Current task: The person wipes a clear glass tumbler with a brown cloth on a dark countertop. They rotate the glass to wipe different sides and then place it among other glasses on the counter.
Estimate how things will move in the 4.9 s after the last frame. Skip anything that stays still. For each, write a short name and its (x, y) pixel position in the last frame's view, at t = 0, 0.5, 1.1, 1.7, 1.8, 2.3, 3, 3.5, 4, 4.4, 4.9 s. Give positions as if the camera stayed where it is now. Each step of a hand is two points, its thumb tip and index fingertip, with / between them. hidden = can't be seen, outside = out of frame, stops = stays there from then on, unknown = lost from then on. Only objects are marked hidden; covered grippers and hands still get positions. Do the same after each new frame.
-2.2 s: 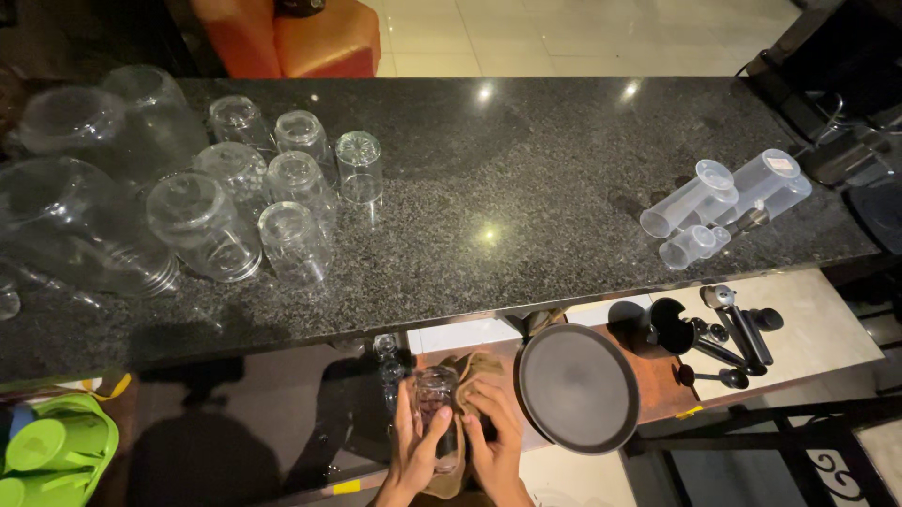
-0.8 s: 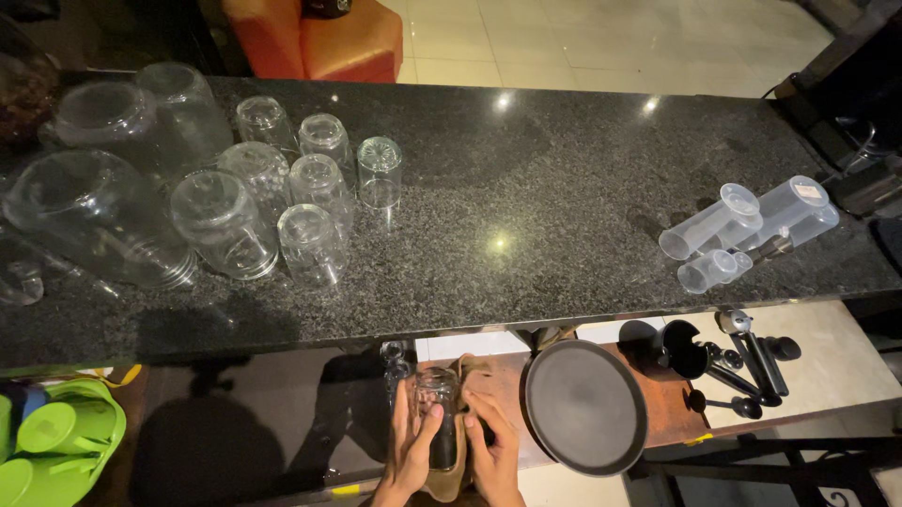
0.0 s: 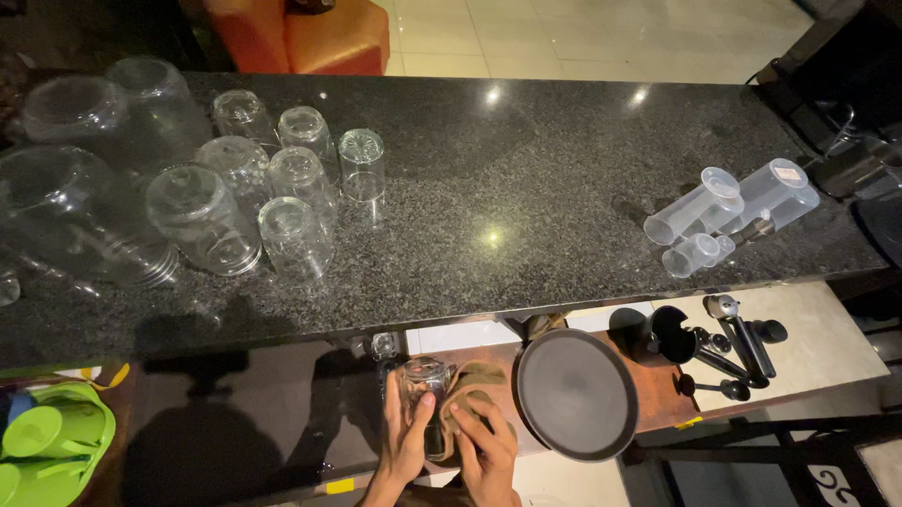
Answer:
clear glass tumbler: (427, 399) (428, 402) (410, 390) (422, 404) (418, 405) (404, 400) (424, 415) (420, 410) (424, 417) (411, 406) (444, 407)
brown cloth: (471, 397) (459, 403) (456, 394) (448, 399) (450, 402) (450, 399) (454, 409) (460, 405) (452, 403) (451, 402) (477, 382)
left hand: (427, 394)/(422, 370) (428, 399)/(419, 369) (408, 384)/(400, 362) (433, 417)/(412, 369) (428, 414)/(409, 370) (414, 401)/(397, 374) (434, 424)/(418, 381) (432, 413)/(414, 374) (436, 430)/(420, 387) (421, 408)/(401, 375) (457, 419)/(437, 380)
right hand: (462, 429)/(455, 405) (462, 412)/(457, 387) (443, 426)/(439, 402) (456, 400)/(450, 378) (454, 407)/(448, 384) (447, 435)/(441, 413) (459, 412)/(455, 392) (462, 437)/(456, 416) (460, 409)/(453, 386) (450, 440)/(446, 419) (481, 409)/(474, 387)

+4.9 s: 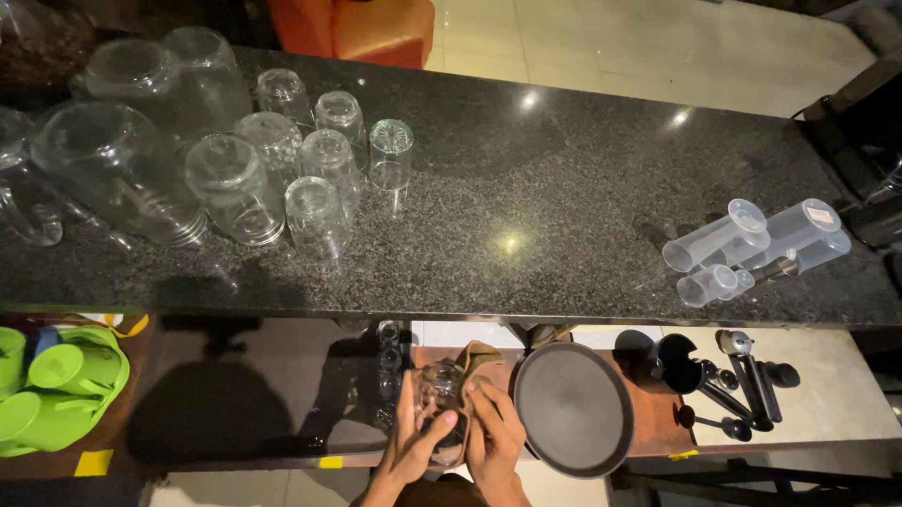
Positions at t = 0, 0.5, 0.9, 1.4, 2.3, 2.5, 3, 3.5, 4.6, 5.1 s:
clear glass tumbler: (441, 400) (446, 394) (445, 393) (465, 404) (462, 394) (470, 401) (467, 401) (461, 407) (460, 402) (473, 416)
brown cloth: (476, 380) (474, 411) (487, 389) (493, 384) (498, 382) (504, 380) (494, 393) (501, 392) (502, 399) (504, 389)
left hand: (452, 413)/(438, 374) (457, 402)/(436, 365) (457, 396)/(436, 362) (469, 409)/(443, 366) (470, 397)/(453, 370) (475, 401)/(471, 374) (459, 394)/(463, 376) (449, 400)/(457, 378) (463, 399)/(456, 373) (484, 416)/(471, 383)
right hand: (477, 407)/(473, 385) (480, 408)/(478, 390) (484, 427)/(477, 407) (496, 397)/(491, 376) (494, 420)/(485, 399) (504, 407)/(499, 383) (500, 406)/(495, 385) (499, 424)/(493, 406) (500, 426)/(494, 407) (507, 403)/(501, 382)

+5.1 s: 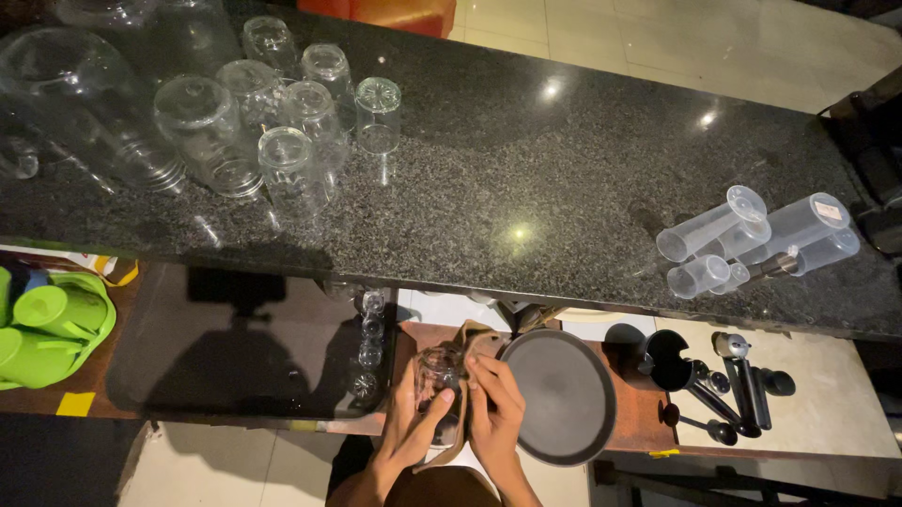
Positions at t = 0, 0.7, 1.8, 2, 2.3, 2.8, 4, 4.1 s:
clear glass tumbler: (440, 390) (433, 395) (439, 390) (446, 393) (442, 387) (437, 389) (433, 372) (433, 371)
left hand: (450, 391)/(443, 357) (452, 396)/(440, 359) (454, 392)/(442, 358) (459, 396)/(449, 357) (453, 393)/(445, 356) (451, 392)/(442, 361) (433, 361)/(435, 346) (432, 359)/(434, 345)
right hand: (475, 380)/(470, 358) (471, 388)/(462, 371) (475, 390)/(469, 373) (485, 379)/(480, 365) (477, 374)/(475, 361) (475, 390)/(470, 371) (469, 423)/(464, 405) (470, 421)/(464, 401)

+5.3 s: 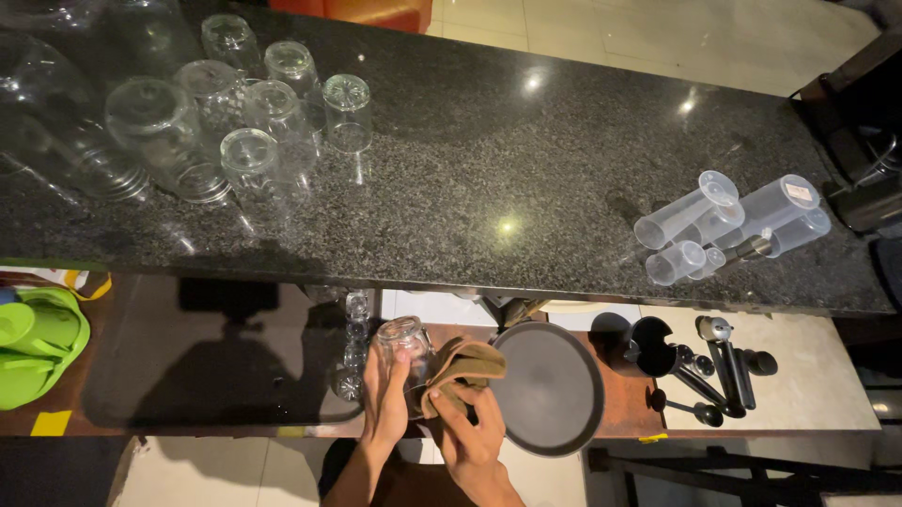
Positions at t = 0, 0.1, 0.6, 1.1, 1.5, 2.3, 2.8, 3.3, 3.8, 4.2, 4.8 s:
clear glass tumbler: (409, 363) (411, 365) (414, 376) (405, 369) (422, 377) (400, 360) (413, 375) (400, 363) (408, 370) (409, 374) (401, 358)
brown cloth: (461, 372) (461, 372) (453, 357) (452, 377) (455, 366) (451, 370) (450, 349) (443, 363) (447, 360) (441, 337) (448, 367)
left hand: (401, 350)/(407, 330) (406, 355)/(412, 333) (435, 386)/(413, 343) (414, 367)/(393, 342) (435, 381)/(413, 342) (406, 361)/(389, 326) (418, 373)/(413, 335) (398, 357)/(386, 317) (402, 365)/(399, 338) (398, 365)/(404, 337) (386, 346)/(389, 326)
right hand: (445, 412)/(437, 392) (441, 411)/(434, 387) (451, 379)/(443, 360) (450, 403)/(442, 387) (460, 383)/(452, 366) (446, 402)/(436, 380) (448, 374)/(436, 353) (439, 395)/(428, 372) (438, 390)/(431, 369) (434, 367)/(427, 343) (438, 412)/(426, 389)

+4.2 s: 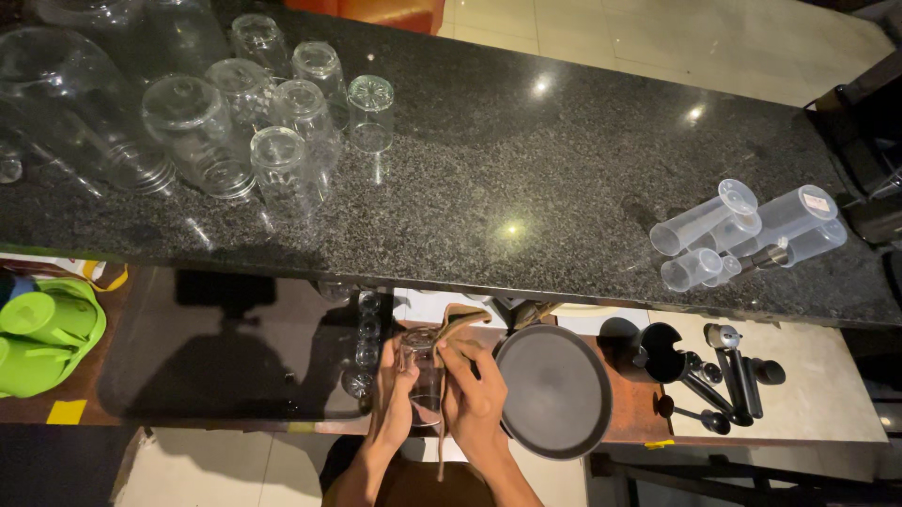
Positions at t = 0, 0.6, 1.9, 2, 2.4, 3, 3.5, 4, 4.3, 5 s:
brown cloth: (455, 338) (461, 368) (463, 369) (466, 363) (450, 347) (452, 373) (460, 332) (457, 354) (453, 371) (447, 346)
left hand: (411, 366)/(416, 338) (398, 347)/(401, 327) (413, 359)/(404, 330) (424, 367)/(416, 331) (427, 378)/(417, 330) (415, 374)/(411, 340) (436, 378)/(423, 338) (408, 363)/(406, 330) (398, 364)/(399, 328) (432, 389)/(424, 342)
right hand: (448, 368)/(442, 343) (451, 413)/(441, 390) (463, 411)/(449, 383) (462, 401)/(451, 373) (454, 370)/(443, 351) (455, 409)/(443, 384) (465, 362)/(450, 337) (450, 400)/(436, 377) (449, 416)/(434, 395) (455, 366)/(443, 349)

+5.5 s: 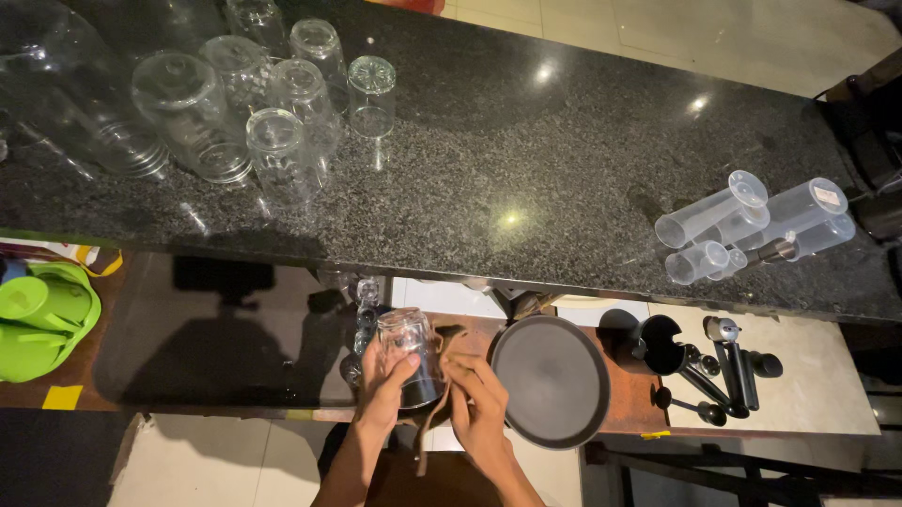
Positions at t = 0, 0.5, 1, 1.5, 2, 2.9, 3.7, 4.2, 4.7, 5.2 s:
clear glass tumbler: (409, 356) (434, 369) (438, 369) (426, 356) (420, 357) (422, 362) (409, 349) (422, 362) (427, 359) (417, 351)
brown cloth: (444, 363) (471, 350) (468, 327) (456, 370) (463, 356) (446, 328) (454, 362) (456, 335) (451, 328) (455, 355)
left hand: (418, 359)/(410, 322) (440, 374)/(420, 339) (438, 372)/(434, 339) (414, 355)/(410, 322) (412, 353)/(414, 327) (427, 368)/(412, 322) (416, 352)/(378, 315) (427, 363)/(420, 327) (423, 359)/(412, 316) (403, 347)/(406, 317)
right hand: (456, 379)/(445, 364) (466, 385)/(456, 363) (474, 346)/(467, 332) (463, 366)/(458, 354) (462, 394)/(449, 375) (458, 342)/(447, 327) (456, 411)/(437, 382) (457, 363)/(445, 344) (464, 343)/(453, 329) (464, 385)/(451, 370)

